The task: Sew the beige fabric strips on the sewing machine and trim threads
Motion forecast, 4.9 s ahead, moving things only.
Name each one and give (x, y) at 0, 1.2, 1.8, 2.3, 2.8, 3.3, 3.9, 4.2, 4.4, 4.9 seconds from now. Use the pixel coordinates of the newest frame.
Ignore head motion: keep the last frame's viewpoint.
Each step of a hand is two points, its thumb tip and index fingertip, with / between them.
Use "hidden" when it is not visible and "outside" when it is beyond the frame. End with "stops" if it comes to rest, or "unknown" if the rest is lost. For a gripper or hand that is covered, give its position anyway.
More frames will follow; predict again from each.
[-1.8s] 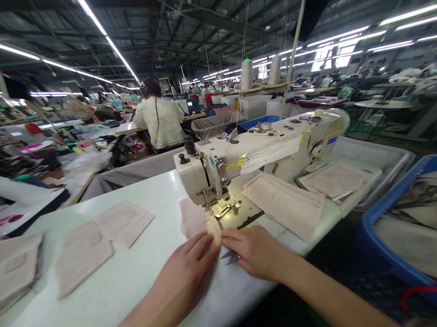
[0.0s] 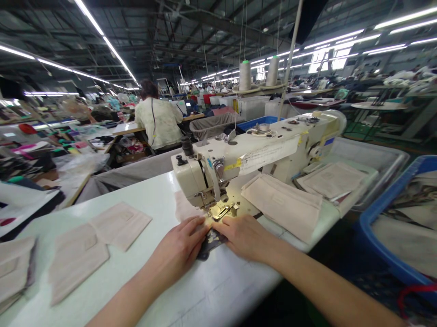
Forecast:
metal thread snips: (221, 240) (225, 243) (227, 242) (236, 244) (246, 252) (247, 246) (237, 240) (237, 239) (233, 243) (258, 230)
beige fabric strip: (188, 209) (183, 200) (183, 199) (180, 212) (191, 265) (202, 276) (208, 293) (209, 297) (212, 308) (212, 275)
left hand: (202, 237)/(212, 228) (199, 225)/(208, 217) (198, 227)/(209, 217) (199, 243)/(205, 225) (186, 261)/(189, 245) (190, 227)/(181, 231) (190, 238)/(179, 243) (189, 246)/(187, 240) (194, 252)/(193, 256) (188, 244)/(188, 244)
right hand: (223, 238)/(216, 231) (227, 241)/(220, 233) (230, 242)/(220, 232) (240, 243)/(230, 236) (247, 250)/(240, 248) (237, 246)/(230, 239) (220, 254)/(214, 247) (221, 256)/(213, 249) (221, 266)/(212, 262) (239, 244)/(242, 242)

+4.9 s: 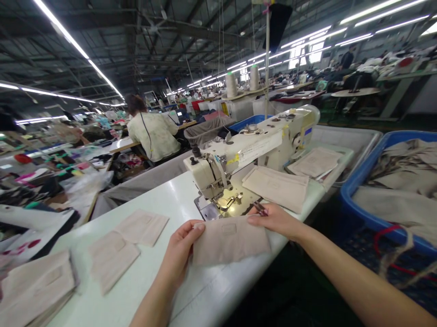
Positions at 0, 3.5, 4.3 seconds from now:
metal thread snips: (259, 209) (298, 175) (298, 206)
beige fabric strip: (229, 240) (318, 159) (318, 159)
beige fabric strip: (276, 187) (275, 182) (249, 232)
left hand: (207, 226)/(206, 228) (297, 245)/(283, 226) (221, 216)/(225, 220)
right hand: (247, 220)/(249, 221) (289, 180)/(288, 180) (281, 211)/(282, 218)

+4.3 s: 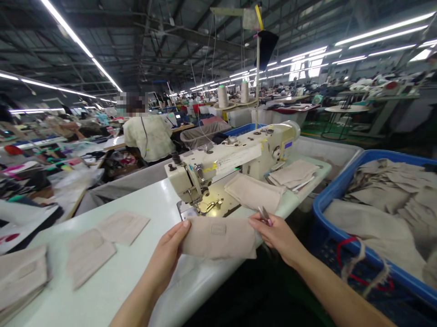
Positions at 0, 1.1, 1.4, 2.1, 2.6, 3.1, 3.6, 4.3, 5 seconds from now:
metal thread snips: (265, 216) (236, 269) (232, 275) (231, 276) (235, 281) (228, 269) (223, 246) (253, 206) (264, 194)
beige fabric strip: (218, 238) (199, 248) (199, 245) (200, 244) (200, 239) (194, 230) (190, 218) (183, 209) (176, 200)
left hand: (193, 221)/(199, 225) (193, 217)/(191, 221) (192, 214)/(190, 220) (193, 212)/(190, 218) (201, 240)/(205, 235) (207, 273)/(220, 256) (203, 253)/(215, 240) (195, 232)/(204, 226) (192, 220)/(200, 214)
right hand: (249, 220)/(251, 226) (231, 263)/(226, 269) (227, 266)/(228, 270) (228, 268)/(227, 270) (239, 269)/(222, 264) (232, 265)/(217, 258) (228, 240)/(217, 239) (253, 206)/(253, 206) (260, 191)/(257, 188)

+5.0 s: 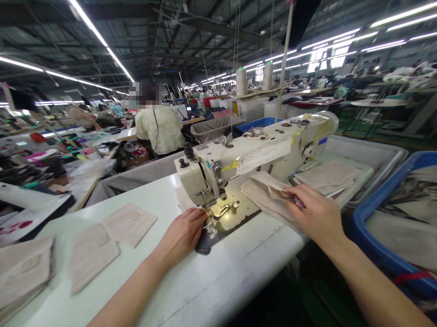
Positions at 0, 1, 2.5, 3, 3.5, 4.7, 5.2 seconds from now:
metal thread snips: (295, 201) (261, 318) (289, 289) (272, 287) (261, 304) (255, 252) (249, 234)
beige fabric strip: (186, 201) (168, 233) stops
beige fabric strip: (274, 189) (226, 269) (235, 286) (225, 275) (217, 273) (227, 294) (227, 295)
left hand: (204, 223)/(212, 217) (213, 237)/(219, 241) (223, 232)/(219, 235) (213, 218)/(212, 222) (206, 220)/(207, 225) (221, 247)/(219, 240) (221, 250)/(218, 248)
right hand: (290, 197)/(285, 193) (253, 292)/(248, 277) (269, 291)/(268, 297) (255, 286)/(255, 289) (261, 293)/(247, 296) (237, 257)/(234, 251) (231, 239)/(232, 240)

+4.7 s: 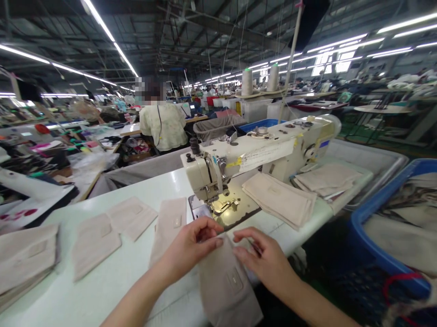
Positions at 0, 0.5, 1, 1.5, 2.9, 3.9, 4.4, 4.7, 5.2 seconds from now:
metal thread snips: (254, 246) (249, 230) (251, 230) (256, 232) (230, 247) (234, 248) (238, 247) (243, 245) (258, 243)
beige fabric strip: (227, 283) (227, 283) (225, 285) (225, 288) (225, 302) (220, 303) (218, 301) (217, 301) (224, 300)
left hand: (222, 240)/(220, 234) (222, 243)/(218, 242) (220, 241)/(218, 242) (224, 250)/(226, 238) (233, 262)/(230, 266) (233, 259)/(229, 254) (230, 252)/(228, 251) (228, 250)/(227, 251) (226, 251)/(227, 250)
right hand: (237, 250)/(234, 245) (232, 233)/(232, 235) (231, 236)/(232, 230) (234, 235)/(236, 236) (236, 249)/(227, 245) (238, 249)/(229, 245) (243, 247)/(236, 246) (248, 244)/(242, 244) (232, 266)/(240, 247)

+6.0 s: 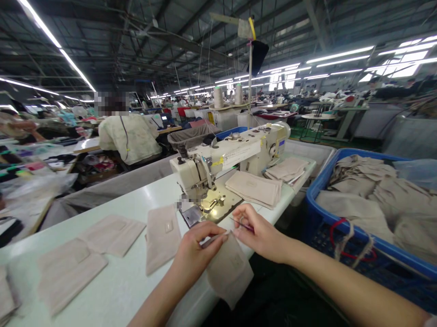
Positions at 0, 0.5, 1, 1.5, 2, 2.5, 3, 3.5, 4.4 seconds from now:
metal thread snips: (244, 224) (235, 225) (235, 225) (233, 230) (234, 212) (233, 217) (244, 217) (244, 222) (247, 250)
beige fabric strip: (229, 268) (229, 269) (228, 270) (227, 274) (227, 272) (231, 268) (234, 255) (235, 256) (235, 265)
left hand: (226, 235)/(228, 238) (227, 237)/(230, 238) (227, 237)/(229, 239) (227, 238)/(230, 243) (222, 233)/(225, 237) (222, 233)/(224, 237) stops
right hand: (234, 231)/(233, 221) (237, 225)/(236, 228) (236, 226)/(236, 231) (238, 229)/(239, 232) (236, 221)/(233, 217) (227, 229)/(231, 232) (229, 226)/(235, 226) (230, 228)/(235, 226) (238, 246)/(236, 247)

